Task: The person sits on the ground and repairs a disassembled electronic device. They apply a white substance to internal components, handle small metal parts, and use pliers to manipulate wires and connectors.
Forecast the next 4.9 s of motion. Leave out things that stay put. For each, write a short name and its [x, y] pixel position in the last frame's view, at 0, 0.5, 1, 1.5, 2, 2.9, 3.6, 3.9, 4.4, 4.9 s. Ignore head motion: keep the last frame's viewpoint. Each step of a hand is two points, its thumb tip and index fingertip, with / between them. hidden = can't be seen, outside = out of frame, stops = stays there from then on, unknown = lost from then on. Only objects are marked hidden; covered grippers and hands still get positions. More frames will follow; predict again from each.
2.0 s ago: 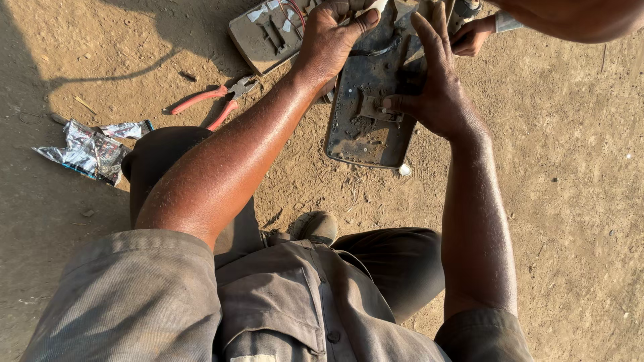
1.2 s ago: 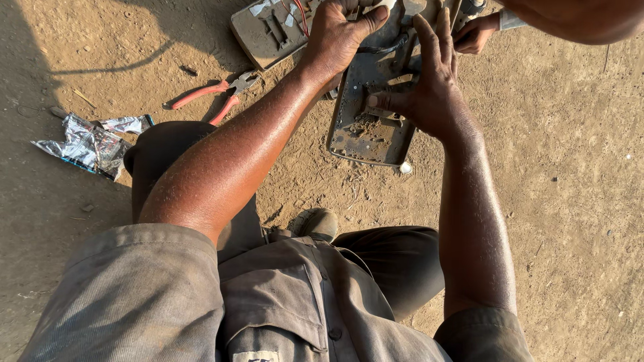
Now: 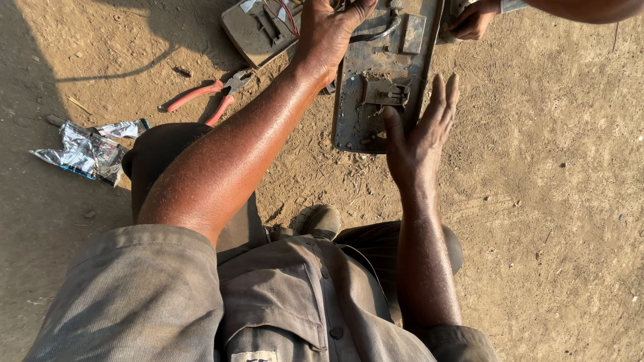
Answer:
dusty black plastic casing with cable and round fitting: [385, 60] [385, 60] [385, 60] [396, 63] [393, 73] [395, 75] [380, 71] [381, 72] [383, 73] [386, 74]
small white glue tube: hidden hidden hidden outside outside [424, 98] [408, 133] [404, 135] [404, 135] [402, 131]
left hand: [372, 3]/outside [375, 7]/outside [381, 7]/outside [391, 1]/outside [404, 2]/outside [418, 102]/[428, 89] [395, 138]/[413, 132] [391, 139]/[410, 131] [392, 137]/[409, 129] [390, 133]/[406, 124]
right hand: [383, 105]/[444, 76] [441, 109]/[472, 87] [427, 78]/[459, 57] [439, 103]/[419, 87] [437, 117]/[415, 102] [432, 132]/[409, 119] [417, 129]/[400, 118] stops

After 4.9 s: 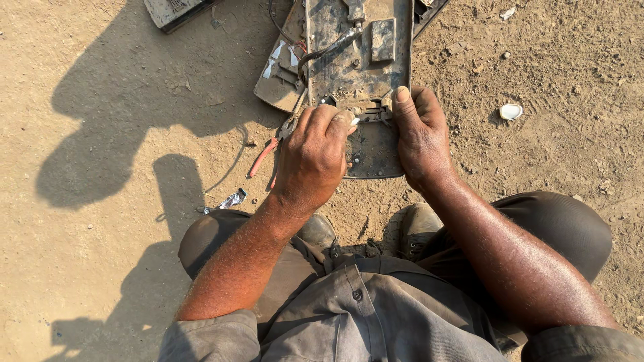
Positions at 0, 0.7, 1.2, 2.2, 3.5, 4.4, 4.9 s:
small white glue tube: [354, 121] [354, 120] [345, 118] [344, 115] [337, 113] [334, 109] [328, 105]
left hand: [348, 130]/[348, 116] [350, 128]/[349, 118] [343, 124]/[339, 113] [343, 120]/[341, 111] [336, 116]/[331, 110] [331, 116]/[326, 103] [330, 112]/[325, 101]

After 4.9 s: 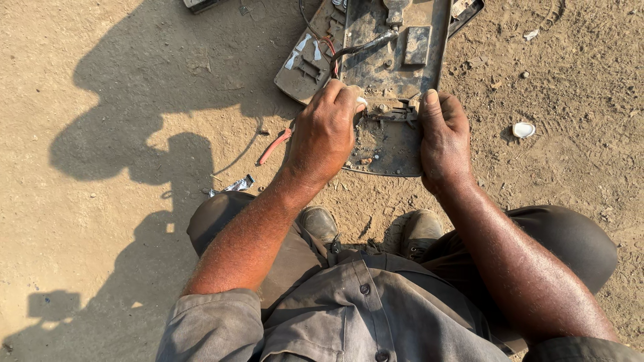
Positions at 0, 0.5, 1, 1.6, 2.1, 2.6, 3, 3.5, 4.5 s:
dusty black plastic casing with cable and round fitting: [391, 72] [390, 74] [390, 73] [386, 75] stops
small white glue tube: [360, 101] [361, 98] [363, 99] [372, 101] [379, 104] [380, 105] [378, 105] [376, 106] [346, 79]
left hand: [360, 107]/[358, 96] [362, 102]/[359, 91] [362, 103]/[358, 96] [367, 105]/[368, 94] [374, 108]/[375, 95] [375, 109]/[377, 94] [375, 110]/[375, 97] [367, 107]/[372, 96] [347, 82]/[346, 75]
right hand: [434, 95]/[421, 96] [432, 96]/[418, 97] [432, 96]/[419, 97] [428, 97]/[415, 100] [423, 99]/[413, 101] [422, 101]/[413, 100] [423, 101]/[415, 99] [419, 100]/[411, 100] [428, 97]/[415, 98]

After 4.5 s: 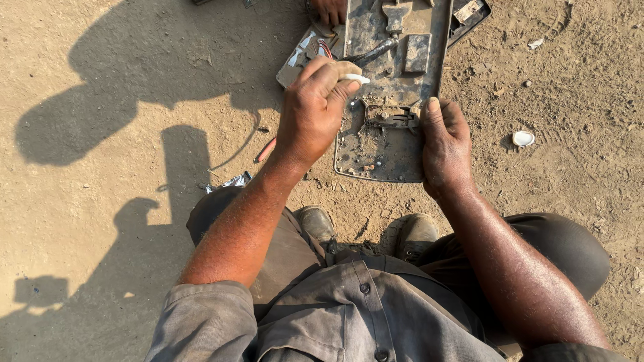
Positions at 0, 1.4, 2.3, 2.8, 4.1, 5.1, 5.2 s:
dusty black plastic casing with cable and round fitting: [391, 79] [374, 128] [377, 122] stops
small white glue tube: [355, 78] outside [237, 42] [220, 65] [450, 13] [517, 97] [516, 100]
left hand: [356, 82]/[356, 74] outside [233, 51]/[239, 47] [227, 67]/[221, 67] [437, 22]/[450, 13] [517, 99]/[519, 87] [510, 98]/[514, 89]
right hand: [435, 101]/[420, 102] [400, 140]/[405, 138] [434, 98]/[436, 83] [548, 155]/[551, 140] [538, 189]/[548, 158] [538, 97]/[536, 100] [536, 99]/[532, 106]

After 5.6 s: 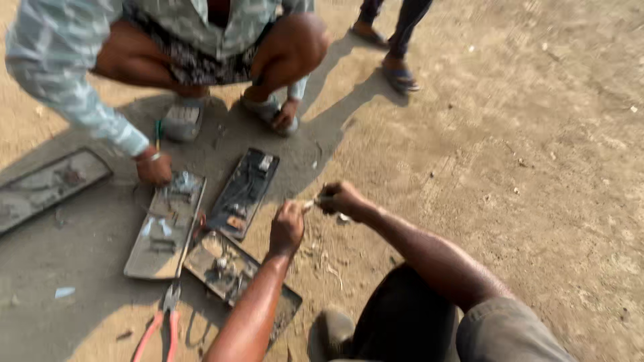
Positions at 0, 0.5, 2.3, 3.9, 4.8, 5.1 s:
dusty black plastic casing with cable and round fitting: [233, 278] [233, 278] [234, 304] [195, 287] [180, 285] [176, 287]
small white glue tube: [307, 206] [295, 205] [172, 199] hidden [204, 297] [205, 297]
left hand: [300, 207]/[301, 203] [292, 205]/[297, 209] [140, 229]/[147, 228] [102, 245]/[116, 241] [203, 303]/[197, 293] [203, 306]/[199, 294]
right hand: [314, 199]/[317, 202] [302, 199]/[298, 196] [269, 301]/[276, 303] [219, 259]/[233, 267] [216, 264]/[225, 273] [216, 265]/[226, 274]

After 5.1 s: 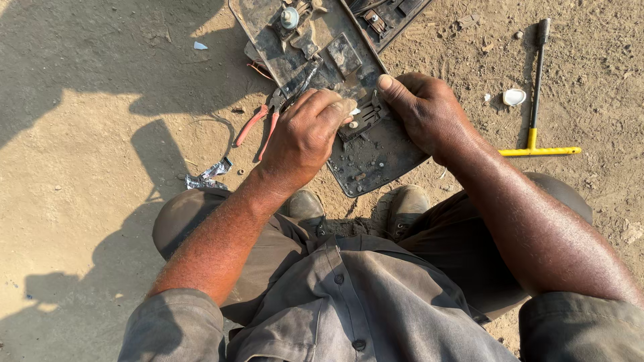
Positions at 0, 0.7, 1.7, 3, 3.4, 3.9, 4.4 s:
dusty black plastic casing with cable and round fitting: [332, 80] [333, 80] [331, 78] [334, 71] [340, 70] stops
small white glue tube: [353, 112] [352, 112] [347, 113] [341, 110] stops
left hand: [346, 120]/[349, 105] [342, 117]/[344, 102] [340, 118]/[343, 105] [337, 116]/[335, 104] [330, 115]/[331, 104] [332, 113]/[331, 99] [332, 113]/[329, 98]
right hand: [383, 81]/[386, 95] [385, 78]/[386, 91] [386, 77]/[389, 87] [389, 72]/[393, 80] [392, 69]/[392, 77] [391, 68]/[389, 78] [393, 62]/[390, 74]

